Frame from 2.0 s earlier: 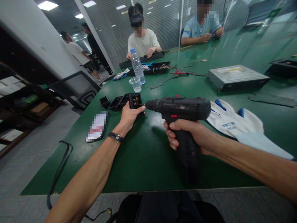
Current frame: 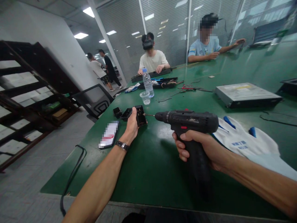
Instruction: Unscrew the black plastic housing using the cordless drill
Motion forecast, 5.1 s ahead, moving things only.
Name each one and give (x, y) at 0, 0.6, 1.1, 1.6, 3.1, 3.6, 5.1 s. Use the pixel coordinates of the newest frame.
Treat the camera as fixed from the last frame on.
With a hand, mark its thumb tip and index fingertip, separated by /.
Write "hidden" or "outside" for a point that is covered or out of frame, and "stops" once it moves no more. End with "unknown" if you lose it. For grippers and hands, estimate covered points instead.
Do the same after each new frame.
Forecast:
black cordless drill: (192, 134) (189, 133) (190, 133) (193, 128) (199, 121) (199, 121) (196, 126)
black plastic housing: (140, 116) (137, 115) (141, 117) (142, 117) (150, 123) (150, 124) (146, 114)
left hand: (135, 107)/(142, 112) (129, 107)/(140, 110) (136, 108)/(146, 116) (135, 108)/(146, 115) (154, 116)/(151, 120) (156, 119)/(154, 117) (152, 114)/(145, 111)
right hand: (181, 138)/(178, 140) (181, 135)/(178, 136) (182, 136)/(180, 137) (187, 130)/(183, 134) (191, 121)/(187, 123) (190, 123)/(186, 124) (187, 130)/(181, 133)

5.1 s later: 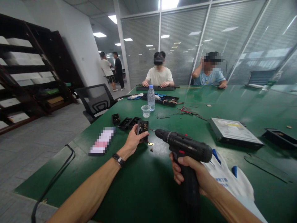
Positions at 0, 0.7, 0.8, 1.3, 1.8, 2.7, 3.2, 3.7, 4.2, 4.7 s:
black cordless drill: (187, 158) (185, 161) (185, 160) (185, 159) (179, 160) (241, 148) hidden outside (209, 113) (188, 116)
black plastic housing: (143, 130) (143, 129) (143, 130) (143, 129) (143, 129) (160, 135) (186, 165) (231, 217) (189, 201) outside
left hand: (149, 133)/(143, 126) (150, 134)/(145, 129) (150, 134)/(145, 129) (151, 134)/(146, 128) (150, 134)/(146, 127) (170, 144)/(165, 137) unknown
right hand: (178, 160)/(173, 161) (176, 165)/(171, 163) (176, 165)/(170, 163) (174, 165)/(170, 163) (171, 164)/(167, 163) (237, 153)/(218, 149) outside outside/(276, 114) (203, 107)/(201, 107) (185, 113)/(183, 111)

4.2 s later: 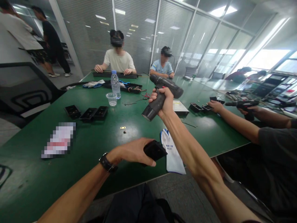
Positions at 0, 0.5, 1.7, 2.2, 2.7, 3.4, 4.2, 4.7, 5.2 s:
black cordless drill: (162, 93) (150, 98) (149, 119) (146, 130) (145, 129) (145, 131) stops
black plastic housing: (155, 151) (178, 172) (107, 120) (102, 118) (104, 119) (105, 119) stops
left hand: (156, 168)/(156, 157) (180, 200)/(184, 178) (115, 120)/(109, 117) (111, 118)/(106, 117) (113, 117)/(108, 117) (114, 118)/(110, 118) stops
right hand: (159, 89)/(158, 89) (148, 95)/(146, 94) (147, 120)/(142, 122) (138, 137)/(135, 137) (136, 134)/(134, 135) (137, 137)/(134, 137) (136, 138)/(136, 141) stops

